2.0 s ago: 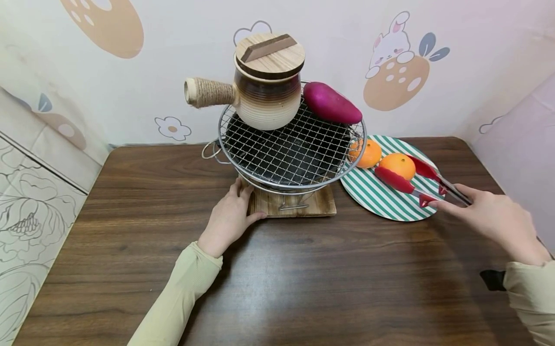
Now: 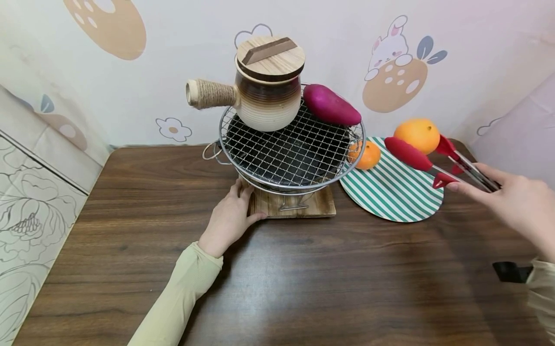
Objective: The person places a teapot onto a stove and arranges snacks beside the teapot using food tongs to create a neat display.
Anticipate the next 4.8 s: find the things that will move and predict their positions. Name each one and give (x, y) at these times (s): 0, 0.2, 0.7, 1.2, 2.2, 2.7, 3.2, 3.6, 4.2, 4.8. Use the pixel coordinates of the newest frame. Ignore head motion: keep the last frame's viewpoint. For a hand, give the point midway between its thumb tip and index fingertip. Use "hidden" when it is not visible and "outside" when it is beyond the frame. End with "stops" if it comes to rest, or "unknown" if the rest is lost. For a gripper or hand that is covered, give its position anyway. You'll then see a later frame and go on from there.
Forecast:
red-tipped metal food tongs: (444, 164) (446, 160) (445, 155) (440, 150) (401, 156) (389, 157) (371, 162) (362, 160) (352, 156) (353, 154)
orange tangerine: (416, 136) (417, 130) (413, 121) (405, 115) (361, 126) (347, 128) (330, 138) (324, 137) (315, 134) (315, 135)
right hand: (475, 173) (476, 169) (476, 162) (470, 159) (429, 165) (420, 166) (406, 167) (397, 164) (384, 160) (384, 158)

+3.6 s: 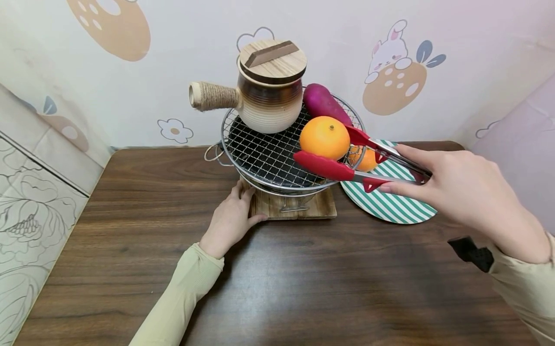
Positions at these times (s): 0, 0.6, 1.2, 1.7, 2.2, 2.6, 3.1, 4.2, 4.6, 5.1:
red-tipped metal food tongs: (363, 161) (353, 158) (354, 156) (366, 149) (401, 141) (438, 145) (444, 154) (419, 170) (414, 172) (409, 176)
right hand: (398, 166) (385, 162) (385, 160) (399, 158) (435, 156) (469, 156) (474, 165) (447, 178) (442, 179) (437, 181)

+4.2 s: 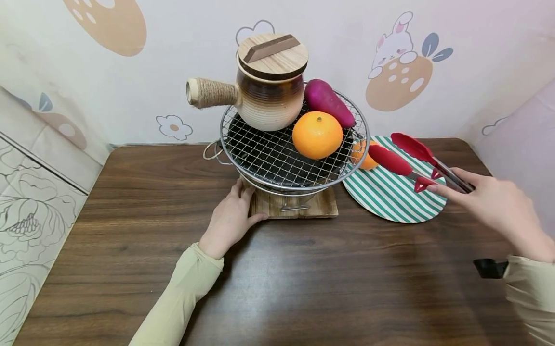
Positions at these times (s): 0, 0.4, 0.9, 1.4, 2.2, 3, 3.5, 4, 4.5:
red-tipped metal food tongs: (423, 168) (418, 170) (413, 174) (407, 175) (398, 177) (398, 175) (415, 165) (435, 153) (442, 144)
orange tangerine: (366, 156) (366, 156) (366, 156) (366, 156) (368, 153) (369, 152) (385, 137) (400, 119) (400, 105)
right hand: (452, 177) (447, 178) (442, 180) (433, 181) (424, 183) (424, 181) (442, 174) (461, 166) (471, 158)

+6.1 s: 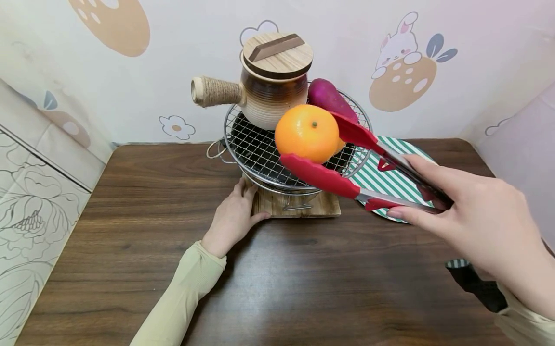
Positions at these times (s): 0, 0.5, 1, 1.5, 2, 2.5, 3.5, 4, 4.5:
red-tipped metal food tongs: (370, 172) (337, 187) (346, 181) (344, 180) (343, 180) (349, 173) (438, 140) (459, 150) (468, 160)
orange tangerine: (307, 135) (276, 160) (290, 154) stops
right hand: (406, 189) (368, 196) (381, 190) (377, 189) (378, 187) (381, 184) (461, 170) (479, 175) (494, 189)

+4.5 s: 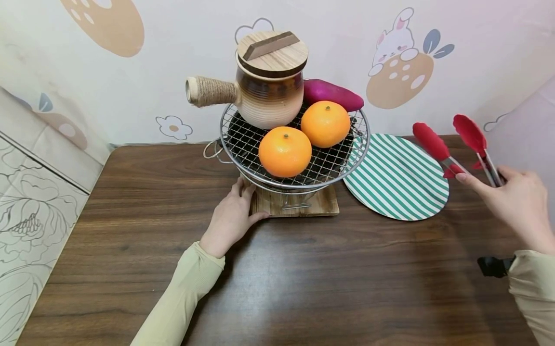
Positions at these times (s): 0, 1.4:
red-tipped metal food tongs: (466, 157) (471, 167)

